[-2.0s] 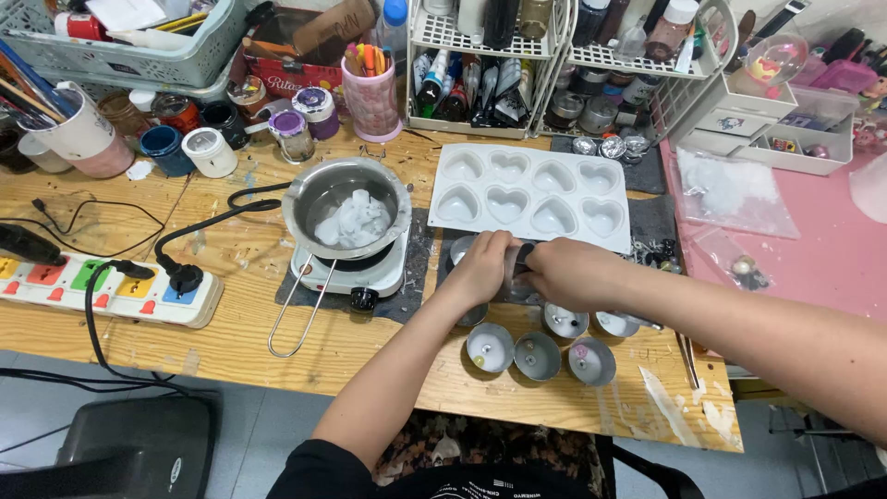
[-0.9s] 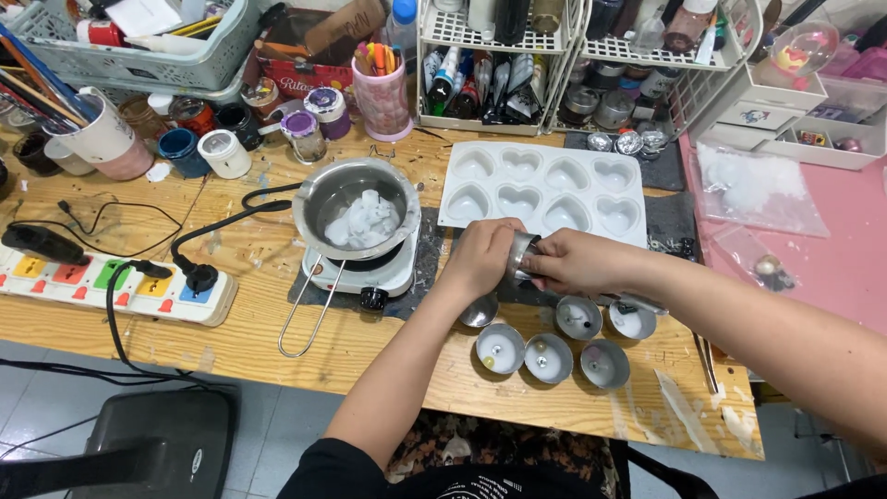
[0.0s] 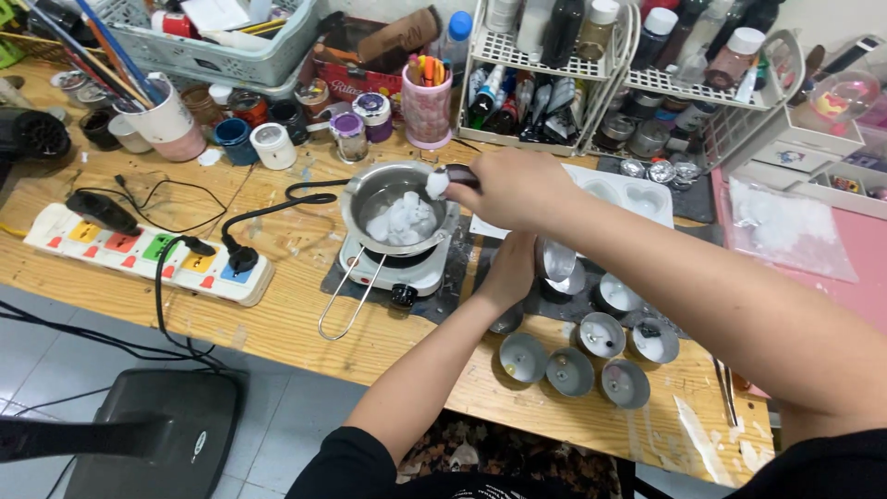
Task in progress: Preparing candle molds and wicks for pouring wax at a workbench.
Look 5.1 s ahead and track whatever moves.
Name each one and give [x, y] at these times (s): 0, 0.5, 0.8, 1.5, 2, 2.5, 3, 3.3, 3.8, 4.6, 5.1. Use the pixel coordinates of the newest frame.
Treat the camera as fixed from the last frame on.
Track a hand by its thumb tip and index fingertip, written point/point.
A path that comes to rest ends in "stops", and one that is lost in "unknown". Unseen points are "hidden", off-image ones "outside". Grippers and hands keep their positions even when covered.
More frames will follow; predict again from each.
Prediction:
metal spoon: [485, 182] [494, 175] [567, 220] [543, 233] [537, 257] [532, 280] [558, 238] [560, 227] [529, 243] [545, 271] [606, 299]
small metal candle tin: [554, 258] [531, 237] [530, 236] [527, 243] [538, 269] [529, 275] [539, 231] [528, 237] [520, 243] [539, 269] [548, 259]
left hand: [532, 232]/[538, 240] [504, 210]/[534, 217] [502, 217]/[536, 209] [496, 217]/[536, 220] [530, 231]/[555, 254] [535, 242]/[542, 267] [514, 207]/[551, 214] [502, 207]/[543, 247] [501, 211]/[517, 251] [528, 235]/[533, 264] [533, 225]/[551, 249]
right hand: [444, 195]/[484, 196] [481, 174]/[501, 178] [570, 222]/[597, 231] [566, 261]/[568, 263] [567, 285]/[568, 281] [560, 286]/[565, 284] [589, 256]/[592, 248] [597, 244]/[595, 233] [556, 260]/[562, 257] [577, 286]/[573, 282] [547, 269]/[561, 295]

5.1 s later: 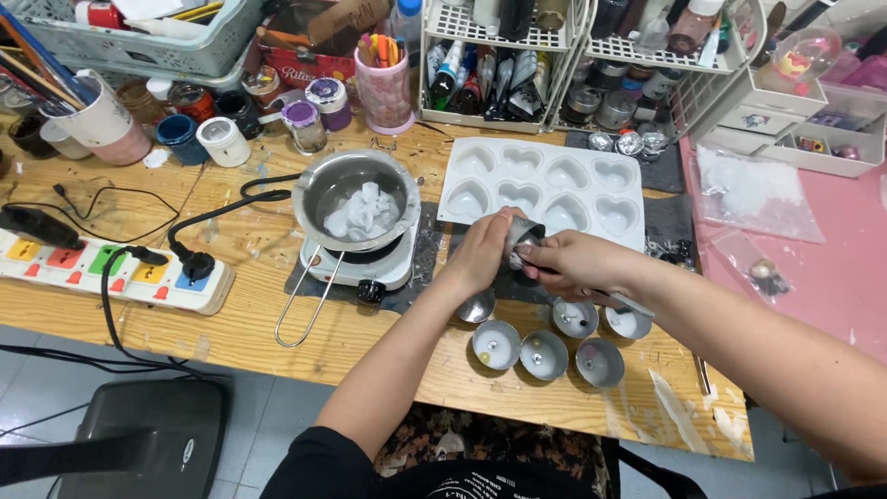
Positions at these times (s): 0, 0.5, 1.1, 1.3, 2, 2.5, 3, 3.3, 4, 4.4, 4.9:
metal spoon: [582, 280] [581, 249] [594, 281] [598, 291] [532, 225] [383, 160] [420, 141] [529, 175] [508, 212] [506, 223] [504, 237]
small metal candle tin: [521, 243] [511, 223] [515, 241] [519, 243] [480, 210] [489, 234] [497, 222] [490, 222] [495, 218] [488, 225] [490, 233]
left hand: [503, 209]/[525, 231] [479, 203]/[494, 242] [495, 206]/[504, 244] [496, 208]/[517, 239] [452, 203]/[485, 240] [468, 201]/[490, 236] [464, 206]/[507, 222] [458, 200]/[498, 197] [463, 214]/[491, 192] [458, 215]/[489, 204] [475, 212]/[504, 214]
right hand: [521, 252]/[537, 278] [523, 225]/[542, 253] [553, 253]/[554, 252] [535, 255]/[544, 263] [484, 209]/[508, 241] [372, 189]/[410, 160] [412, 148]/[434, 142] [527, 185]/[550, 191] [513, 221]/[540, 232] [525, 238]/[530, 236] [526, 254]/[530, 252]

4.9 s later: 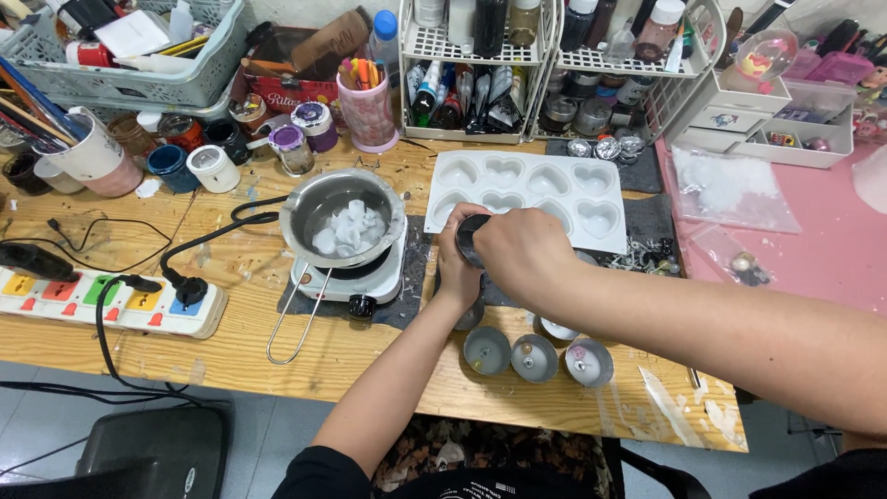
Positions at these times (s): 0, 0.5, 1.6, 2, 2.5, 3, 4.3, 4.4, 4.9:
metal spoon: [485, 242] [484, 255] [491, 268] [512, 275] [568, 273] [475, 205] [505, 212] [496, 211] [480, 222]
small metal candle tin: [473, 238] [489, 247] [496, 265] [511, 269] [501, 242] [493, 234] [475, 224] stops
left hand: [456, 219]/[486, 219] [478, 216]/[506, 234] [490, 234]/[505, 255] [497, 241]/[515, 254] [474, 211]/[501, 219] [465, 208]/[494, 235] [437, 205]/[480, 196] [442, 208]/[484, 194] [440, 220]/[473, 205]
right hand: [508, 256]/[511, 255] [523, 269]/[526, 269] [531, 263]/[535, 267] [539, 282]/[547, 286] [501, 246]/[526, 275] [399, 181]/[437, 216] [507, 221]/[538, 231] [520, 231]/[530, 234] [511, 245]/[517, 246]

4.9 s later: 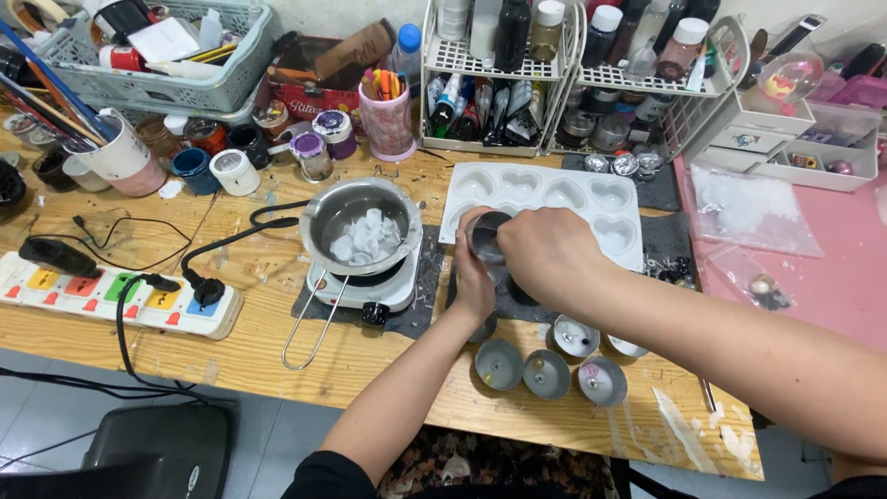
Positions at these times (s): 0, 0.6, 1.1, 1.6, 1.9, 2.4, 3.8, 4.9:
metal spoon: [496, 233] hidden hidden [587, 303] [582, 304] [550, 274] [393, 190] [532, 212]
small metal candle tin: [488, 236] [501, 250] [505, 247] [513, 256] [520, 256] [490, 224] hidden [493, 233]
left hand: [455, 229]/[489, 214] [477, 222]/[517, 240] [478, 218]/[516, 236] [486, 227]/[518, 243] [491, 232]/[525, 235] [453, 221]/[484, 217] [467, 223]/[491, 230] [458, 221]/[493, 205]
right hand: [527, 256]/[533, 257] [537, 270]/[539, 269] [548, 254]/[555, 248] [522, 266]/[541, 275] [521, 265]/[541, 296] [490, 230]/[511, 269] [358, 224]/[406, 201] [530, 222]/[545, 214]

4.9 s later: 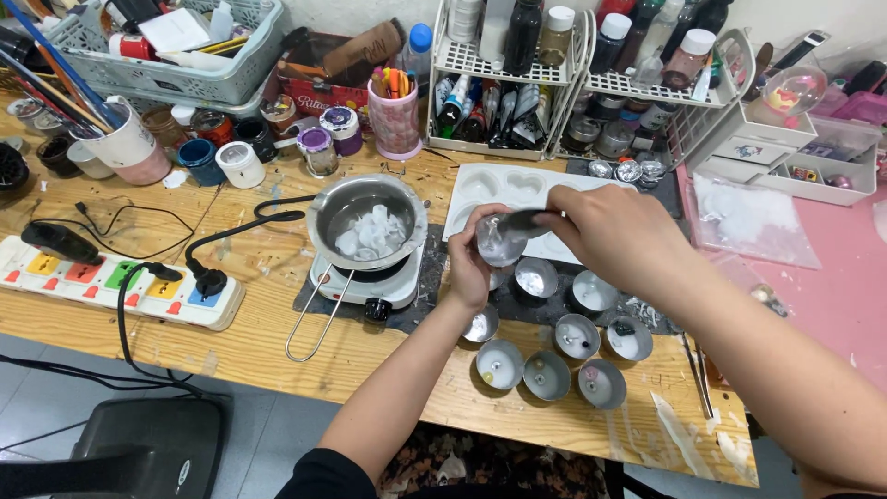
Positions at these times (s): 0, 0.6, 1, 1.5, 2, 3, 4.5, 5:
metal spoon: [543, 219] [522, 226] [519, 229] [482, 193] [408, 200] [416, 203] [555, 298] [566, 282]
small metal candle tin: [500, 238] [501, 233] [500, 237] [494, 235] hidden hidden [535, 325] [535, 325]
left hand: [467, 225]/[502, 211] [471, 232]/[496, 212] [460, 221]/[495, 213] [463, 220]/[499, 229] [483, 230]/[495, 245] [482, 227]/[496, 236] [523, 246]/[522, 245] [551, 300]/[526, 267]
right hand: [541, 229]/[556, 222] [520, 235]/[535, 251] [527, 237]/[529, 227] [471, 191]/[488, 199] [373, 250]/[436, 213] [395, 233]/[436, 215] [549, 309]/[551, 299] [568, 289]/[568, 279]

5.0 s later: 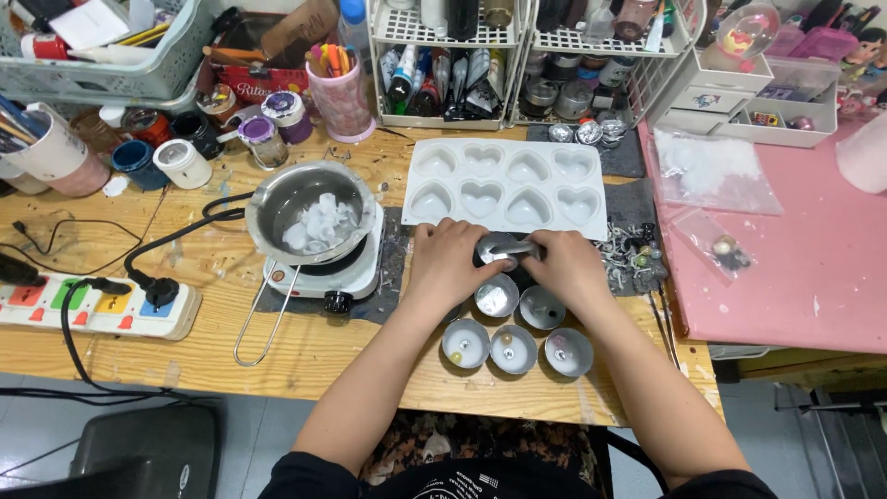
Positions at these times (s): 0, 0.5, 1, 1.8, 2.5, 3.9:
metal spoon: [527, 248] [543, 233] [539, 237] [585, 225] [557, 227] [570, 242]
small metal candle tin: [553, 259] [553, 259] [553, 259] [553, 259] [531, 247] [515, 239]
left hand: [510, 269]/[483, 238] [511, 265]/[497, 218] [503, 268]/[502, 215] [504, 253]/[487, 215] [515, 244]/[525, 222] [513, 242]/[510, 210]
right hand: [528, 256]/[529, 246] [525, 245]/[539, 247] [526, 246]/[538, 242] [570, 238]/[590, 234] [529, 247]/[532, 233] [554, 259]/[551, 233]

